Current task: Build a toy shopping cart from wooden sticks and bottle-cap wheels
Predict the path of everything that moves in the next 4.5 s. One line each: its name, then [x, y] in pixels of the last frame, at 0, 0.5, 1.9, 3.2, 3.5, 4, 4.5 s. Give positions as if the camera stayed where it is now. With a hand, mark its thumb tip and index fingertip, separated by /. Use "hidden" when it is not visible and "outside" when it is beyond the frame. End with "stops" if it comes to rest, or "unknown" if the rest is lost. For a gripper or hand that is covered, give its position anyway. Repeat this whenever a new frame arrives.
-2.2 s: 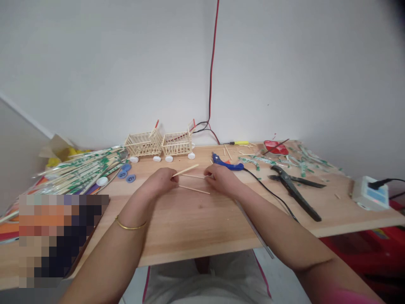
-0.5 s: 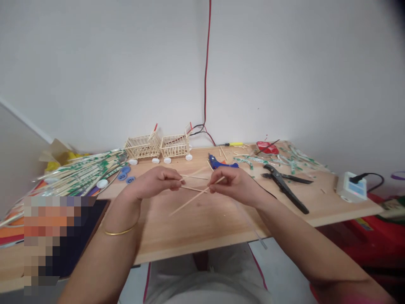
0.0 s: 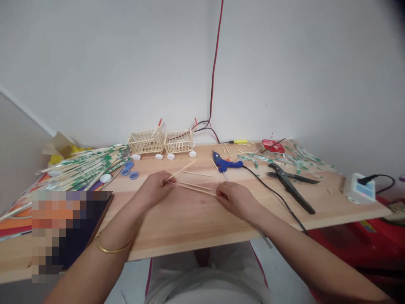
wooden stick: [201, 190] [202, 188] [216, 161] [214, 163] [242, 150] [223, 161] [218, 167]
long wooden stick: [180, 171] [188, 175] [200, 168] [192, 159] [213, 185] [218, 190] [218, 190]
wooden stick: [196, 186] [196, 186] [212, 165] [211, 169] [234, 156] [219, 167] [213, 175]
left hand: [174, 185]/[176, 187] [180, 182]/[185, 180] [206, 182]/[203, 186] [194, 170]/[198, 171] [197, 191]/[198, 194] [210, 179]/[212, 181] [213, 190]/[210, 195]
right hand: [221, 197]/[220, 199] [219, 195]/[220, 196] [209, 171]/[208, 172] [209, 175]/[211, 183] [231, 156]/[229, 161] [215, 167]/[217, 175] [212, 173]/[213, 181]

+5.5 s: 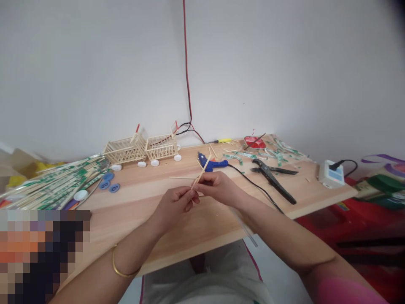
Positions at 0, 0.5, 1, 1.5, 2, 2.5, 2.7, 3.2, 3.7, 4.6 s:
wooden stick: [200, 176] [194, 177] [191, 171] [192, 172] [194, 175] [196, 175] [197, 177] [193, 184] [191, 182] [188, 188]
wooden stick: [195, 183] [187, 184] [186, 177] [184, 178] [184, 181] [186, 181] [187, 183] [188, 190] [186, 187] [185, 192]
black cutting pliers: [273, 177] [273, 178] [273, 180] [212, 198] [205, 196] [204, 194] [206, 195] [209, 201] [205, 197] [205, 201]
left hand: [196, 190]/[197, 202] [187, 188]/[187, 201] [180, 186]/[182, 192] [177, 188]/[182, 186] [178, 189]/[183, 184] [181, 189]/[184, 188] [182, 189]/[185, 192] [180, 197]/[184, 203] [179, 193]/[183, 200] [178, 201]/[181, 204]

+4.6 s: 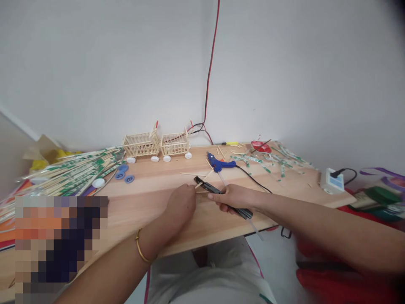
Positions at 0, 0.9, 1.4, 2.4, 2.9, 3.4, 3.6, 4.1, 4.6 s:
wooden stick: [200, 183] [199, 181] [200, 185] [199, 188] [199, 187] [192, 174] [189, 179] [185, 176] [183, 173]
wooden stick: [197, 187] [195, 184] [197, 187] [198, 188] [198, 186] [190, 174] [187, 179] [184, 176] [181, 172]
black cutting pliers: [219, 194] [215, 191] [218, 194] [219, 197] [237, 185] [267, 178] [275, 176] [277, 171] [277, 171]
left hand: [190, 194]/[192, 198] [191, 188]/[192, 196] [192, 193]/[193, 199] [192, 195]/[195, 198] [194, 191]/[194, 199] [194, 178]/[195, 184] [193, 177]/[196, 176] [188, 174]/[189, 170] [186, 172]/[182, 171]
right hand: [207, 196]/[221, 206] [210, 195]/[218, 204] [210, 197]/[223, 207] [208, 197]/[227, 208] [234, 194]/[241, 194] unknown

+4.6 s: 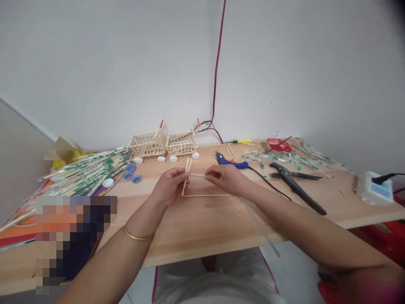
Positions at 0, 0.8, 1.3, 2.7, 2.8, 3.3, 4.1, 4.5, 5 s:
wooden stick: [188, 176] [190, 169] [189, 168] [185, 173] [184, 173] [190, 172] [196, 175] [199, 176] [207, 171]
wooden stick: [186, 175] [187, 169] [185, 167] [183, 173] [183, 172] [188, 170] [186, 167] [186, 169] [188, 172]
wooden stick: [199, 176] [201, 176] [201, 176] [201, 176] [201, 176] [201, 176] [201, 176] [201, 176] [209, 171]
short wooden stick offcut: hidden hidden hidden [211, 160] [217, 167] [242, 155] hidden hidden hidden
right hand: [208, 178]/[207, 179] [182, 142]/[180, 145] [182, 145]/[180, 148] [213, 163]/[214, 163] [216, 171]/[218, 170] [243, 156]/[244, 160] [206, 174]/[205, 175] [213, 177]/[215, 178] [223, 173]/[222, 172]

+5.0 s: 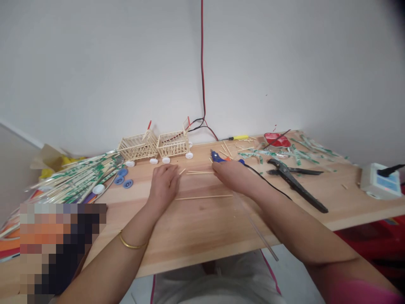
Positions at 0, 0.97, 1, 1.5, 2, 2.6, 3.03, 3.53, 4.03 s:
wooden stick: [201, 171] [166, 168] [168, 169] [190, 179] [191, 183] [190, 183] [189, 181] [188, 180] [181, 179]
long wooden stick: [204, 197] [216, 177] stops
wooden stick: [201, 173] [165, 170] [166, 171] [185, 179] [188, 184] [189, 184] [188, 183] [187, 182] [179, 183]
left hand: [179, 176]/[182, 169] [173, 170]/[169, 169] [175, 171]/[170, 170] [195, 187]/[192, 189] [193, 187]/[193, 192] [192, 187]/[193, 192] [192, 187]/[193, 192] [192, 187]/[193, 190] [185, 178]/[184, 177]
right hand: [216, 173]/[216, 172] [221, 177]/[221, 181] [218, 177]/[219, 179] [193, 193]/[189, 198] [192, 195]/[188, 197] [190, 195]/[188, 198] [189, 194]/[188, 197] [190, 195]/[188, 197] [218, 180]/[219, 182]

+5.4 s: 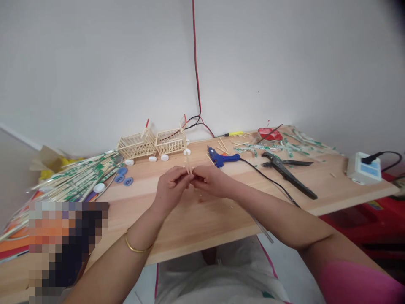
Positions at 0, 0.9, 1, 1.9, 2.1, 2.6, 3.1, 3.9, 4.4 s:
long wooden stick: [189, 167] [194, 178] [194, 178] [189, 182] [175, 177] [159, 177] [172, 181] [169, 177] [173, 178]
wooden stick: [188, 172] [192, 178] [192, 178] [189, 179] [181, 176] [168, 176] [180, 183] stops
black cutting pliers: [287, 171] [287, 171] [287, 171] [287, 171] [287, 171] [288, 172] [266, 176] [204, 187] [205, 187]
left hand: [192, 176]/[194, 178] [193, 175]/[196, 182] [194, 174]/[195, 184] [189, 173]/[192, 172] [182, 172]/[186, 171] [168, 164]/[167, 162] [182, 175]/[185, 176] [185, 183]/[194, 180] [186, 183]/[194, 185]
right hand: [192, 182]/[191, 187] [195, 188]/[195, 191] [195, 188]/[193, 191] [202, 189]/[198, 182] [238, 169]/[235, 161] [279, 176]/[285, 160] unknown

